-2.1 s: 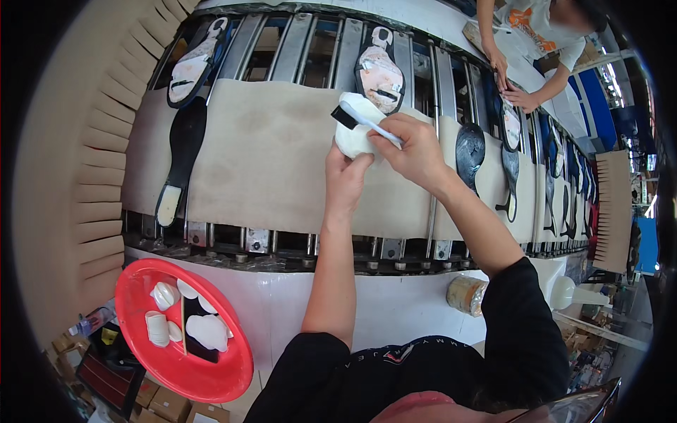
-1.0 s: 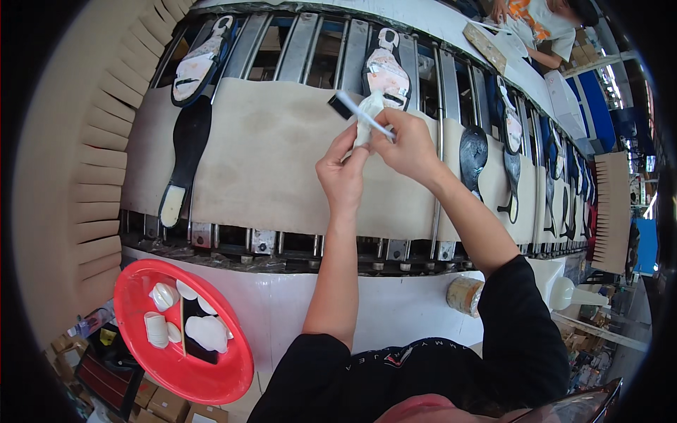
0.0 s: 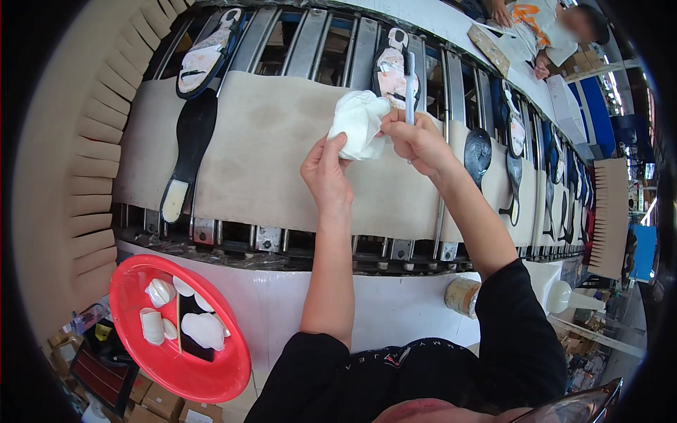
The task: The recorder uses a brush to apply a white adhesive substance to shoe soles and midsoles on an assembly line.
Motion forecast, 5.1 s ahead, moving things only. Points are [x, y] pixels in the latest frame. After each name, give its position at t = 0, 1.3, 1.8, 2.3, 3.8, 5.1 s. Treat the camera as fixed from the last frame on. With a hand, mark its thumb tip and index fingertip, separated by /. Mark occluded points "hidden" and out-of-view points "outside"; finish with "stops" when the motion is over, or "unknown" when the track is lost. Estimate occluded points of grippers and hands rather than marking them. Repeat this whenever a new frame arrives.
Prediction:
pale blue brush with black bristles: [409, 90] [415, 93] [361, 98] [509, 66] [433, 85] [436, 82]
stack of white pads: [359, 125] [346, 129] [348, 135] [343, 132] [326, 129] [314, 127]
thin translucent white pad: hidden hidden [366, 136] [440, 81] [402, 94] [401, 94]
left hand: [340, 136]/[339, 127] [335, 137]/[342, 131] [336, 137]/[342, 135] [329, 129]/[333, 131] [316, 128]/[320, 126] [305, 126]/[311, 124]
right hand: [386, 127]/[382, 126] [383, 118]/[382, 128] [376, 133]/[368, 117] [453, 81]/[451, 73] [407, 88]/[419, 89] [420, 90]/[445, 100]

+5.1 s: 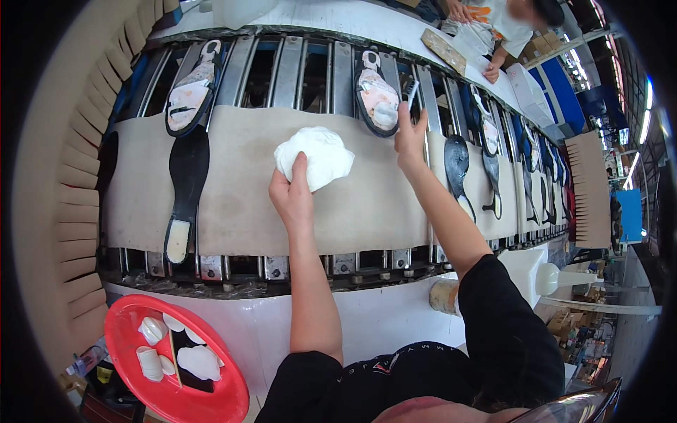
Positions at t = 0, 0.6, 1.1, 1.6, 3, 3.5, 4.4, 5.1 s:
pale blue brush with black bristles: [410, 97] [513, 287] [467, 329] [486, 324] [484, 306] [480, 318] [443, 329] [450, 351]
stack of white pads: [314, 158] [322, 161] [366, 368] stops
black sole with cream heel: [186, 190] [186, 190] [186, 190] [172, 165] [439, 331] [426, 334] [426, 337] [433, 335]
left hand: [297, 156]/[301, 152] [279, 142]/[287, 138] [332, 326]/[335, 306] [174, 201]/[154, 205] [401, 395]/[411, 348] [387, 400]/[397, 354] [384, 404]/[396, 358] [400, 396]/[409, 354]
right hand: [397, 107]/[420, 112] [496, 313]/[487, 297] [456, 350]/[447, 337] [484, 341]/[490, 327] [487, 320]/[481, 315] [487, 335]/[483, 327] [459, 333]/[460, 330] [454, 364]/[457, 358]

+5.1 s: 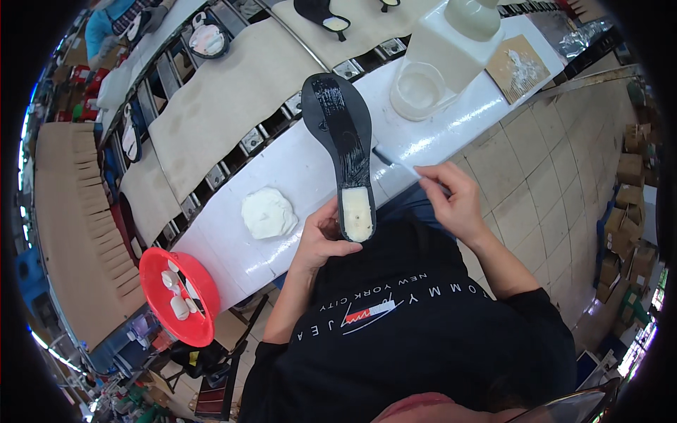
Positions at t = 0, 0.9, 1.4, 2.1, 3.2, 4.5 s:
pale blue brush with black bristles: [402, 164] [387, 110] [384, 101] [364, 86] [319, 99] [296, 164]
black sole with cream heel: [346, 151] [336, 160] [328, 163] [319, 166] [308, 175] [297, 181]
left hand: [360, 249]/[356, 191] [335, 262]/[337, 203] [321, 265]/[327, 212] [306, 270]/[321, 221] [298, 276]/[313, 224] [336, 266]/[327, 201]
right hand: [426, 181]/[421, 171] [411, 133]/[405, 123] [409, 116]/[404, 110] [391, 106]/[387, 100] [354, 99]/[352, 99] [324, 162]/[318, 157]

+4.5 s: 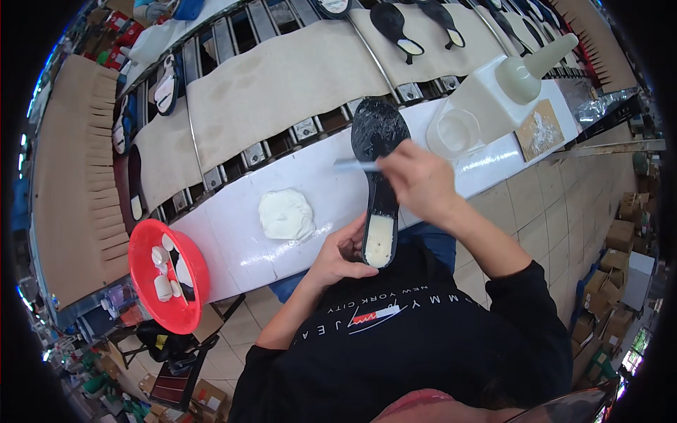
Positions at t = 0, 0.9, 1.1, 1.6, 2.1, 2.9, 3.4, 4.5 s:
pale blue brush with black bristles: [362, 165] [387, 187] [412, 163] [388, 212] [370, 259] [374, 244] [359, 203] [390, 151]
black sole with cream heel: [381, 178] [381, 174] [381, 174] [374, 166] [366, 171] [338, 168] [310, 155] [258, 84]
left hand: [375, 273]/[375, 209] [378, 264]/[372, 200] [381, 260]/[372, 194] [378, 250]/[367, 182] [366, 225]/[356, 175] [344, 216]/[333, 181] [331, 212]/[316, 180] [237, 149]/[224, 135]
right hand: [390, 170]/[386, 164] [416, 198]/[412, 192] [432, 187]/[430, 179] [427, 221]/[425, 215] [411, 246]/[406, 241] [413, 239]/[406, 234] [395, 228]/[388, 217] [410, 176]/[405, 165]

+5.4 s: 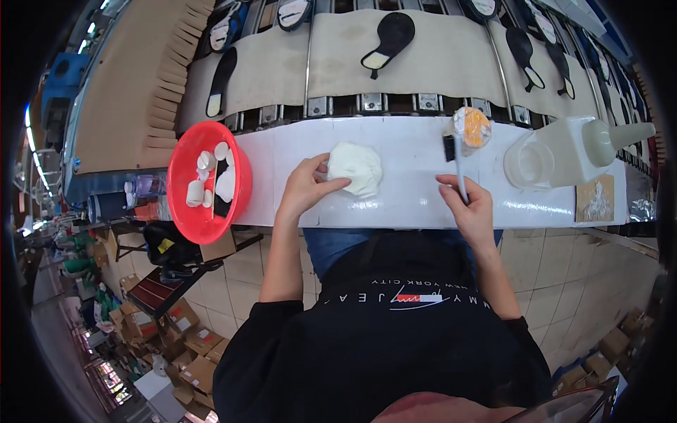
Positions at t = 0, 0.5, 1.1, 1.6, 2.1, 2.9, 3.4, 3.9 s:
pale blue brush with black bristles: [457, 165] [471, 147] [421, 163] [419, 167] [387, 183] [430, 123] [315, 16] [308, 7]
stack of white pads: [354, 169] [363, 166] [405, 178] [399, 180] [396, 180] [354, 179] stops
thin translucent white pad: hidden hidden hidden hidden hidden [378, 159] [282, 43] [280, 32]
left hand: [344, 182]/[328, 158] [353, 172]/[350, 154] [398, 198]/[401, 173] [387, 180]/[392, 168] [381, 169]/[386, 163] [376, 161]/[378, 158] [278, 41]/[287, 39] [278, 31]/[289, 26]
right hand: [443, 190]/[441, 182] [478, 178]/[479, 168] [415, 192]/[420, 183] [411, 190]/[419, 186] [396, 202]/[402, 195] [405, 150]/[409, 143] [332, 19]/[327, 17] [322, 7]/[318, 6]

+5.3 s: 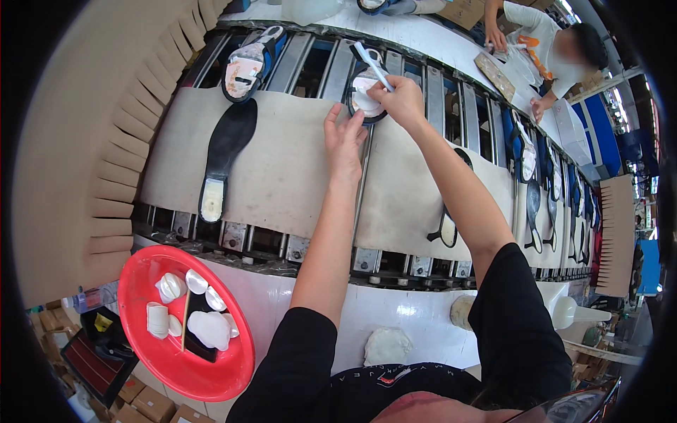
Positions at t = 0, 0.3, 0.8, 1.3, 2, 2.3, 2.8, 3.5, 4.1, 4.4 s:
pale blue brush with black bristles: [373, 67] [379, 73] [391, 86] [495, 172] [500, 334] [497, 329] [496, 333] [484, 304] [443, 360] [437, 379]
black sole with cream heel: [224, 157] [224, 157] [224, 157] [224, 157] [388, 240] [459, 335] [458, 342] [447, 354] stops
left hand: [360, 115]/[344, 108] [359, 109]/[348, 107] [367, 112]/[362, 111] [234, 167]/[201, 160] [336, 271]/[337, 244] [406, 363]/[414, 341] [402, 391]/[415, 351] [393, 407]/[413, 364] [387, 405]/[409, 364] [394, 405]/[416, 361]
right hand: [371, 93]/[376, 93] [373, 96]/[386, 86] [368, 105]/[411, 89] [495, 206]/[499, 181] [500, 350]/[502, 344] [497, 346]/[497, 339] [497, 347]/[493, 341] [490, 319]/[490, 313] [455, 369]/[455, 364] [447, 390]/[449, 384]

